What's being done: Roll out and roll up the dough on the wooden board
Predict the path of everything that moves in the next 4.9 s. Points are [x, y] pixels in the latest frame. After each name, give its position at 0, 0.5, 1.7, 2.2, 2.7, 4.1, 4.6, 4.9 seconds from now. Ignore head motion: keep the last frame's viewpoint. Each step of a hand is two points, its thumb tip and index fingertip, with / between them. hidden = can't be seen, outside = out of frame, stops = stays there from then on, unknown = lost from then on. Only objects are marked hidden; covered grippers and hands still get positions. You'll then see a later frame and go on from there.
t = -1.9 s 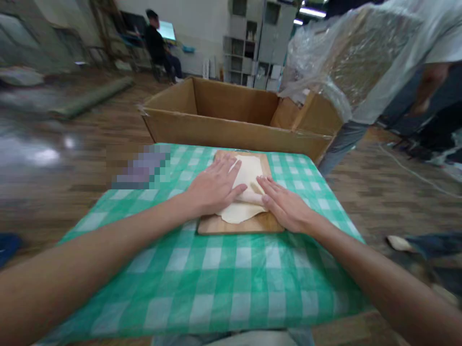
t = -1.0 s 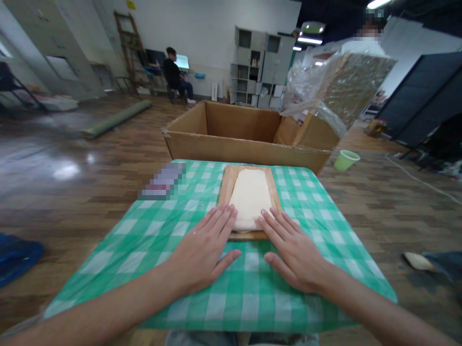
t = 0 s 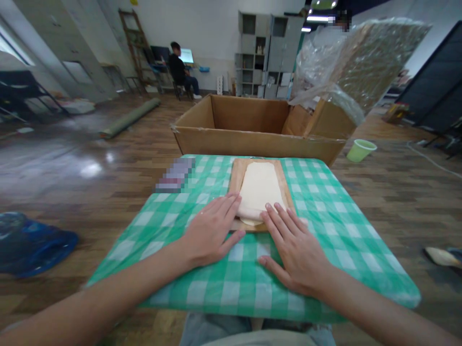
wooden rolling pin: [250, 213] [250, 198] [251, 198] [248, 180] [253, 198] [258, 180] [262, 198] [261, 206]
left hand: [244, 233]/[243, 201] [245, 201]/[240, 178] [243, 205]/[240, 185] [240, 169]/[240, 159] [249, 200]/[242, 181] [258, 171]/[255, 167] [264, 211]/[254, 184] [267, 241]/[256, 200]
right hand: [260, 260]/[261, 213] [262, 196]/[260, 179] [257, 202]/[259, 180] [251, 163]/[253, 156] [256, 198]/[263, 176] [264, 171]/[265, 165] [269, 209]/[275, 185] [271, 237]/[278, 200]

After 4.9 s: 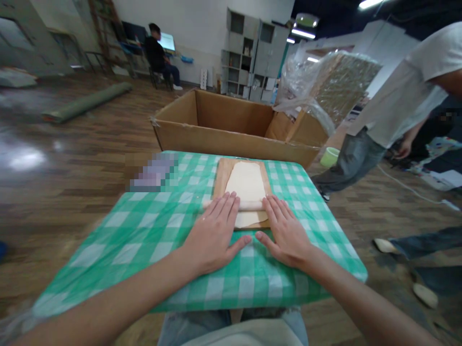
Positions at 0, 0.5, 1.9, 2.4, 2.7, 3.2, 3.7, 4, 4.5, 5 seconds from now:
wooden rolling pin: [247, 206] [248, 201] [248, 210] [244, 180] [244, 177] [245, 184] [250, 193] [244, 178] [245, 175] [252, 185]
left hand: [251, 238]/[242, 200] [242, 201]/[242, 182] [240, 234]/[237, 199] [243, 167]/[239, 157] [236, 164]/[239, 161] [241, 174]/[236, 164] [247, 208]/[241, 182] [241, 164]/[240, 160] [237, 164]/[239, 159] [250, 181]/[246, 168]
right hand: [255, 234]/[262, 200] [254, 228]/[264, 198] [255, 251]/[264, 211] [254, 168]/[256, 162] [253, 161]/[252, 159] [252, 179]/[254, 168] [258, 208]/[258, 182] [253, 168]/[253, 161] [250, 161]/[250, 159] [257, 187]/[261, 174]

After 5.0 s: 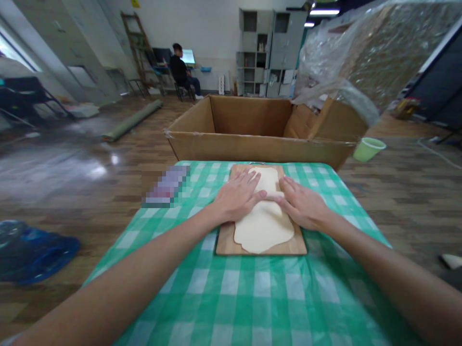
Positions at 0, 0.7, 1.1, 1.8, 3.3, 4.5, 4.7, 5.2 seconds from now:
wooden rolling pin: [269, 196] [257, 194] [256, 176] [257, 177] [249, 173] [267, 180] [268, 171] [266, 168]
left hand: [265, 193]/[261, 176] [257, 196]/[251, 173] [249, 165]/[249, 161] [255, 167]/[254, 162] [246, 162]/[246, 161] [261, 182]/[268, 167] [268, 168]/[269, 161] [261, 167]/[254, 160]
right hand: [275, 200]/[280, 182] [267, 192]/[274, 174] [264, 164]/[262, 159] [265, 173]/[265, 166] [253, 169]/[257, 161] [269, 198]/[279, 178] [279, 172]/[282, 162] [277, 158]/[278, 166]

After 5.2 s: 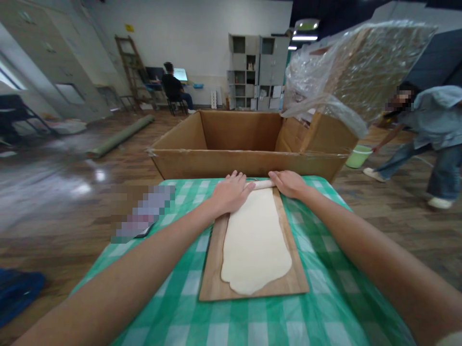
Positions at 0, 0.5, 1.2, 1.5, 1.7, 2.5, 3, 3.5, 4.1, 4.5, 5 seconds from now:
wooden rolling pin: [259, 185] [258, 193] [254, 183] [255, 182] [256, 183] [257, 195] [255, 184] [257, 201] [257, 187] [256, 183] [257, 183]
left hand: [254, 185]/[246, 177] [251, 211]/[249, 189] [244, 179]/[246, 177] [247, 187]/[243, 180] [251, 191]/[245, 179] [248, 211]/[245, 189] [251, 179]/[247, 176] [253, 222]/[246, 198] [251, 182]/[250, 180] [252, 175]/[246, 177] [251, 178]/[245, 183]
right hand: [270, 175]/[272, 181] [275, 221]/[278, 195] [263, 172]/[273, 183] [261, 170]/[269, 177] [266, 174]/[271, 181] [273, 219]/[275, 192] [267, 189]/[269, 182] [270, 227]/[273, 197] [265, 179]/[270, 187] [262, 177]/[265, 175] [265, 178]/[268, 181]

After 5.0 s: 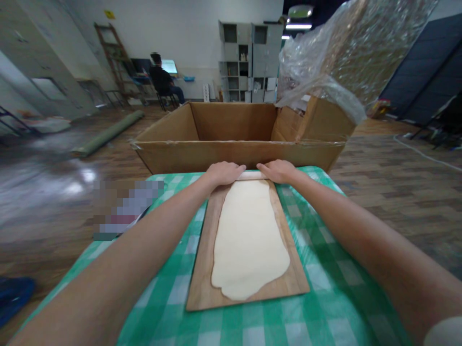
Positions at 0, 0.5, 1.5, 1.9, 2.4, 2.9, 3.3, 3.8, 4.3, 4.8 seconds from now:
wooden rolling pin: [251, 175] [253, 193] [252, 189] [251, 188] [251, 185] [253, 201] [252, 182] [251, 186] [250, 196] [249, 180]
left hand: [245, 169]/[239, 175] [248, 207]/[236, 181] [246, 208]/[237, 178] [240, 196]/[234, 180] [246, 196]/[236, 180] [248, 233]/[237, 200] [247, 181]/[238, 171] [247, 195]/[238, 176] [246, 227]/[236, 197] [247, 182]/[236, 168]
right hand: [259, 169]/[263, 173] [267, 212]/[271, 185] [267, 202]/[268, 180] [271, 195]/[270, 180] [263, 188]/[268, 178] [270, 237]/[273, 197] [259, 177]/[264, 176] [262, 193]/[267, 175] [266, 231]/[269, 195] [260, 176]/[260, 169]

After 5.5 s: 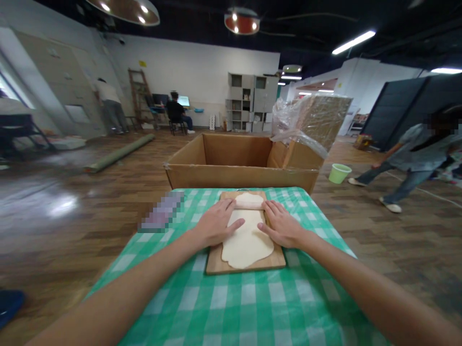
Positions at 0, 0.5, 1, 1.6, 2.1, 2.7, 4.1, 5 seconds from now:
wooden rolling pin: [249, 204] [249, 195] [247, 193] [249, 200] [249, 194] [249, 195] [250, 205] [251, 217]
left hand: [244, 222]/[238, 203] [244, 192]/[236, 183] [243, 187]/[236, 192] [245, 208]/[239, 193] [247, 188]/[242, 184] [247, 191]/[238, 185] unknown
right hand: [258, 225]/[262, 204] [253, 189]/[258, 194] [252, 185]/[260, 192] [255, 212]/[259, 196] [252, 188]/[259, 195] [252, 194]/[257, 186] [257, 199]/[257, 199] [257, 229]/[261, 208]

